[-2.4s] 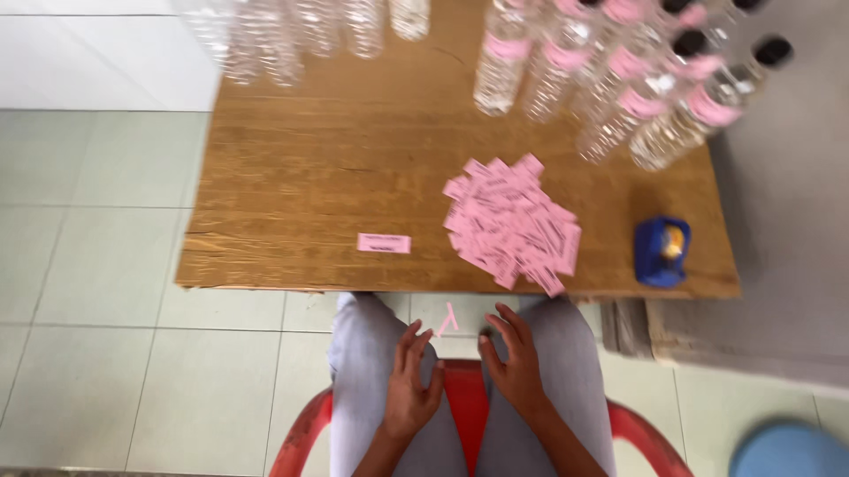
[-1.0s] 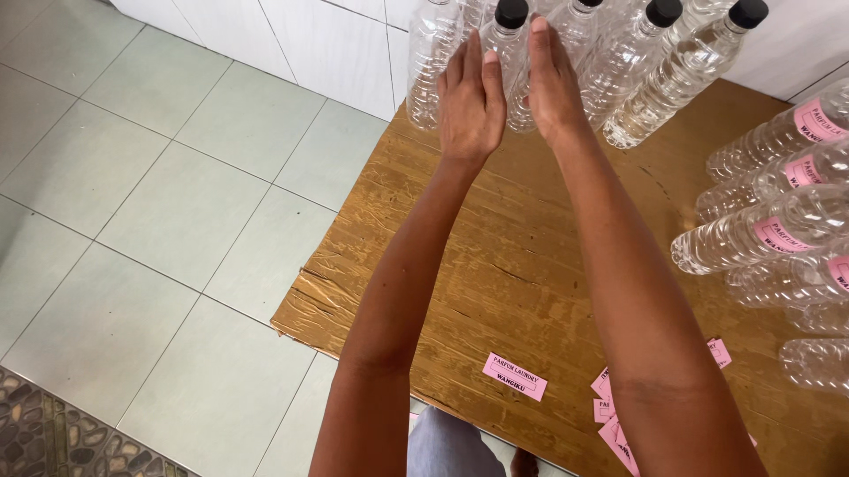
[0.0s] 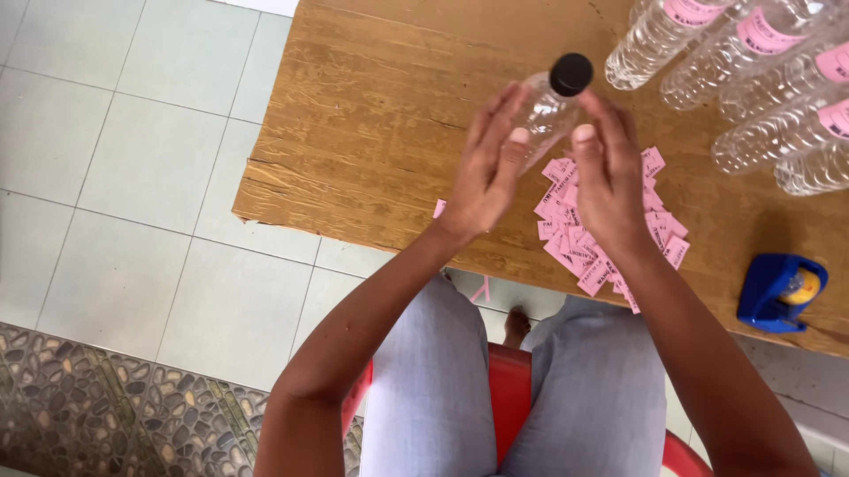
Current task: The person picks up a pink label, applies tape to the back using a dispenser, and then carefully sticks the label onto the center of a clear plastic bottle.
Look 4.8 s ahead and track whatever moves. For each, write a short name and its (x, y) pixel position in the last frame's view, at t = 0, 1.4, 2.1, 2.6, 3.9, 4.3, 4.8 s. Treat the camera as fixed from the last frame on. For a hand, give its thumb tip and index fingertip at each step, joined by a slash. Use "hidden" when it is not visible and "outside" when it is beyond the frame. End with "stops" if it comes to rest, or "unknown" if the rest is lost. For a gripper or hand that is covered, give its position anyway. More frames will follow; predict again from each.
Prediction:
clear plastic bottle with black cap: (541, 119) (525, 114) (520, 126) stops
strip of clear tape: hidden hidden hidden hidden hidden (792, 326) (777, 365)
left hand: (516, 137)/(521, 87) (504, 104)/(508, 61) (491, 114)/(499, 69) (617, 290)/(618, 226) (767, 327)/(765, 309) stops
right hand: (586, 131)/(579, 90) (548, 140)/(577, 91) (543, 163)/(578, 107) (745, 286)/(782, 249) (780, 310)/(785, 309) (795, 331)/(794, 332) (769, 401)/(767, 403)

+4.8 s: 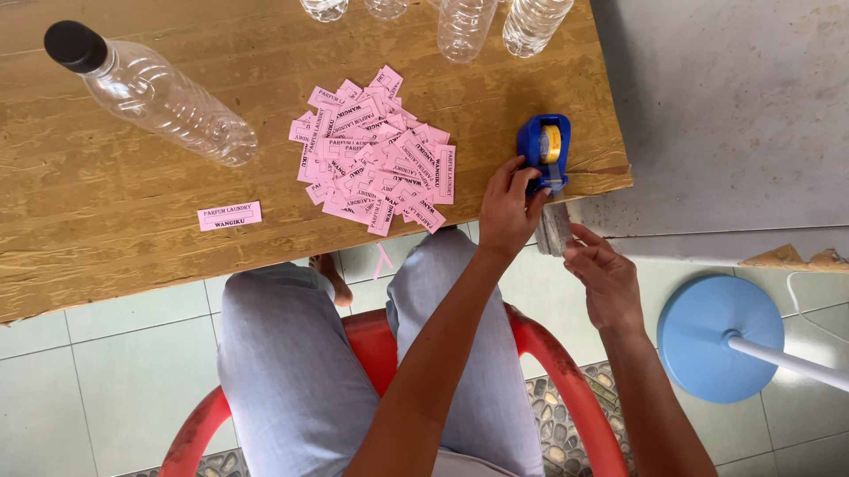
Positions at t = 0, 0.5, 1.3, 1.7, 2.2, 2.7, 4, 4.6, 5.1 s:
strip of clear tape: (560, 219) (553, 226) (548, 224) (548, 223) (525, 241) (399, 311) (345, 325) (255, 280) (221, 222)
left hand: (548, 189)/(535, 175) (545, 189)/(532, 169) (555, 193)/(549, 189) (553, 193)/(546, 191) (522, 222)/(515, 216) (366, 301)/(364, 297) (314, 339)/(306, 328) (215, 299)/(212, 295) (190, 231)/(184, 227)
right hand: (564, 253)/(565, 256) (552, 265)/(553, 266) (556, 257)/(545, 248) (543, 260)/(543, 252) (527, 280)/(526, 274) (433, 331)/(435, 320) (382, 321)/(382, 310) (300, 268)/(297, 256) (255, 213)/(274, 209)

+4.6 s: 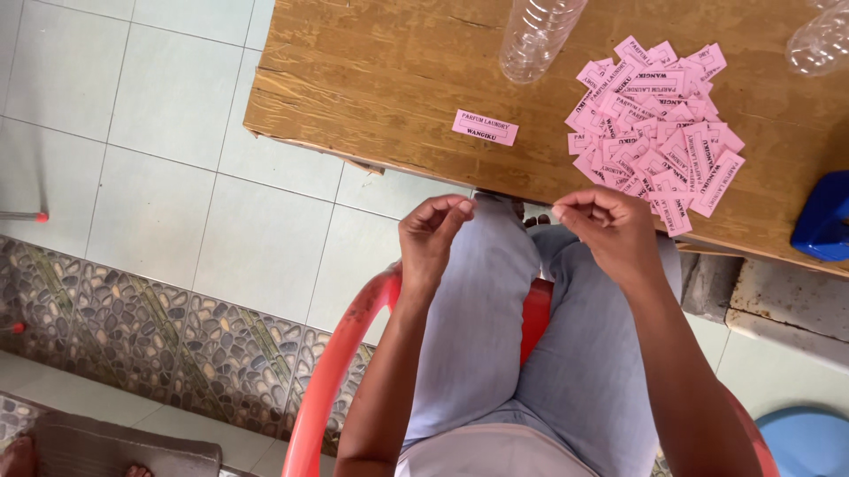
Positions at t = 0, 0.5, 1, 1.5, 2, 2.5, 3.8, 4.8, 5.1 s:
pink paper label: (484, 127) (484, 127) (484, 127) (484, 128) (484, 128) (483, 128) (494, 138) (546, 154) (549, 196)
strip of clear tape: (513, 204) (486, 134) (483, 128) (484, 129) (484, 128) (483, 128) hidden hidden hidden
left hand: (473, 204)/(468, 199) (462, 130)/(455, 123) (455, 121)/(452, 114) (455, 120)/(453, 113) (456, 119)/(452, 114) (456, 119)/(452, 114) (469, 128)/(462, 126) (504, 149)/(476, 112) (474, 211)/(498, 148)
right hand: (559, 213)/(561, 200) (518, 140)/(533, 143) (507, 133)/(520, 139) (509, 134)/(518, 138) (512, 134)/(520, 139) (511, 132)/(519, 136) (520, 141)/(537, 143) (589, 170)/(613, 158) (594, 202)/(624, 191)

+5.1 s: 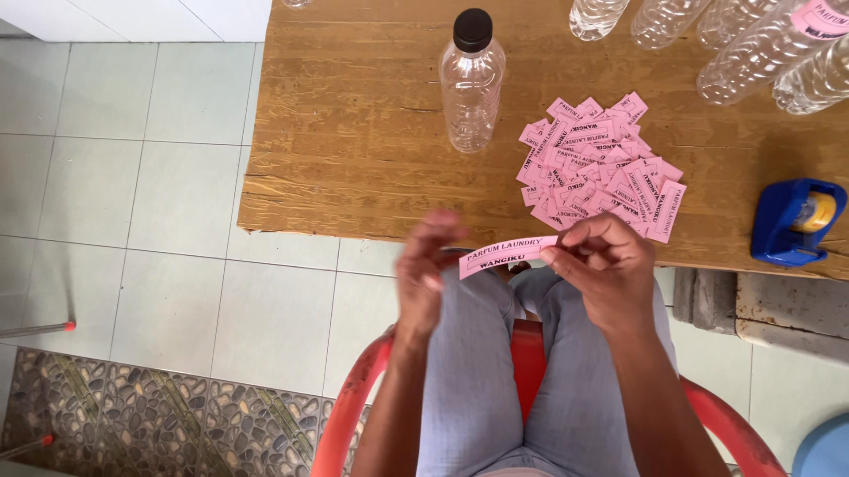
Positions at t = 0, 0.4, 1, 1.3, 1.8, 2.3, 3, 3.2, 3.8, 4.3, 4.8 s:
pink paper label: (507, 254) (517, 281) (518, 288) (528, 298) (540, 310) (573, 318) (583, 332) (587, 333) (586, 330) (590, 332) (594, 335)
left hand: (428, 287)/(451, 221) (548, 284)/(559, 267) (550, 287)/(557, 298) (575, 309)/(567, 305) (590, 305)/(582, 313) (618, 318)/(617, 312) (632, 333)/(634, 329) (631, 335)/(639, 330) (629, 333)/(630, 327) (633, 336)/(633, 331) (636, 341)/(635, 333)
right hand: (547, 255)/(570, 241) (554, 291)/(581, 280) (574, 317)/(583, 293) (601, 316)/(603, 308) (657, 332)/(662, 326) (648, 346)/(662, 325) (661, 353)/(670, 321) (657, 353)/(667, 321) (656, 352)/(669, 323) (654, 349)/(661, 324) (652, 349)/(660, 333)

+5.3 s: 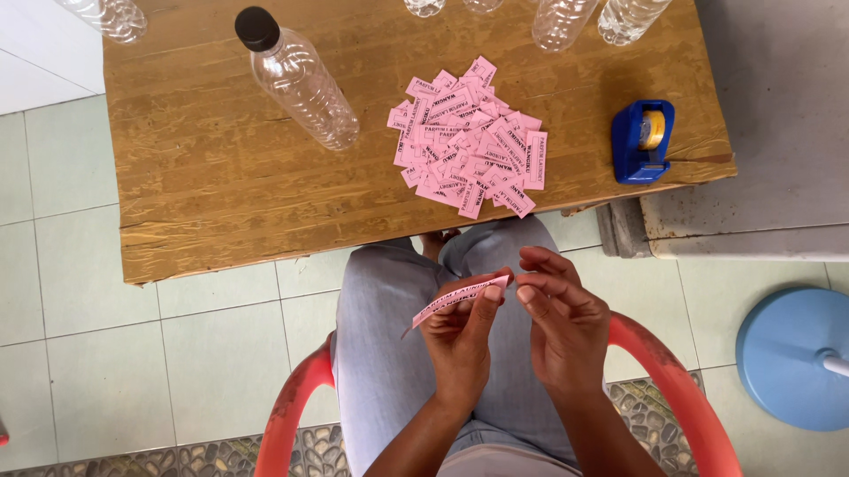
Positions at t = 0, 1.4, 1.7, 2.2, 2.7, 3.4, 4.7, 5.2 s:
clear plastic bottle with black cap: (300, 82) (300, 82) (300, 82) (334, 152) (431, 282) (441, 326) (455, 317) (459, 317)
pink paper label: (459, 297) (451, 240) (500, 248) (502, 265) (496, 294) (474, 344) (481, 313) (482, 314)
left hand: (496, 289)/(498, 282) (456, 278)/(424, 233) (354, 163)/(260, 141) (352, 162)/(304, 118) (425, 306)/(403, 226) (416, 321)/(439, 268) (448, 336)/(424, 250) (453, 331)/(424, 255)
right hand: (522, 290)/(525, 280) (490, 241)/(498, 235) (531, 240)/(537, 238) (527, 255)/(541, 244) (520, 290)/(538, 248) (498, 331)/(504, 307) (509, 302)/(524, 284) (506, 301)/(519, 283)

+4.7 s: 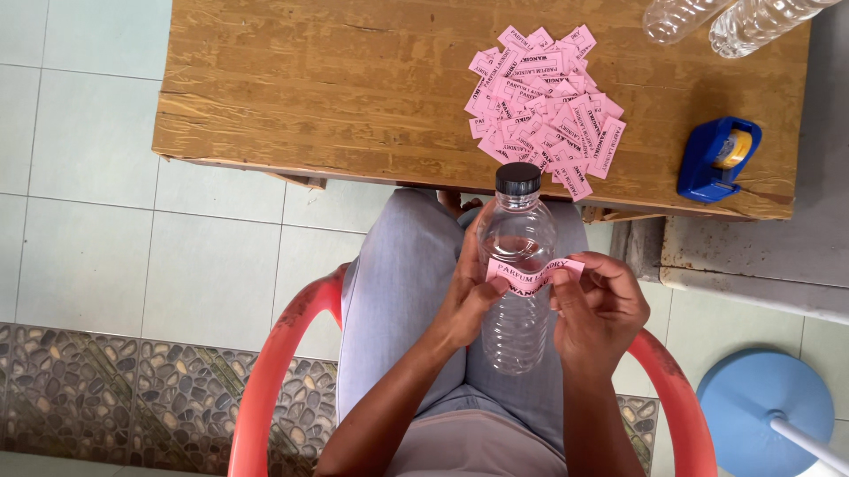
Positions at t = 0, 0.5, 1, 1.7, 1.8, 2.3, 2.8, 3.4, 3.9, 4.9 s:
clear plastic bottle with black cap: (516, 269) (517, 271) (522, 269) (522, 271) (523, 270) (526, 267) (534, 270) (537, 275) stops
pink paper label: (533, 276) (535, 276) (545, 280) (542, 276) (542, 275) (538, 276) (548, 278) (559, 284) stops
left hand: (506, 286)/(494, 198) (510, 282)/(491, 203) (527, 294)/(494, 204) (524, 284)/(494, 204) (521, 285)/(491, 203) (521, 281)/(498, 203) (535, 287)/(512, 211) (520, 276)/(520, 213) (518, 273)/(520, 210) (511, 262)/(528, 212)
right hand: (560, 273)/(579, 261) (562, 270)/(578, 256) (546, 277)/(576, 241) (547, 272)/(549, 229) (550, 269)/(550, 228) (559, 271)/(552, 214) (564, 271)/(551, 222) (580, 279)/(555, 223) (571, 285)/(566, 225) (581, 283)/(558, 223)

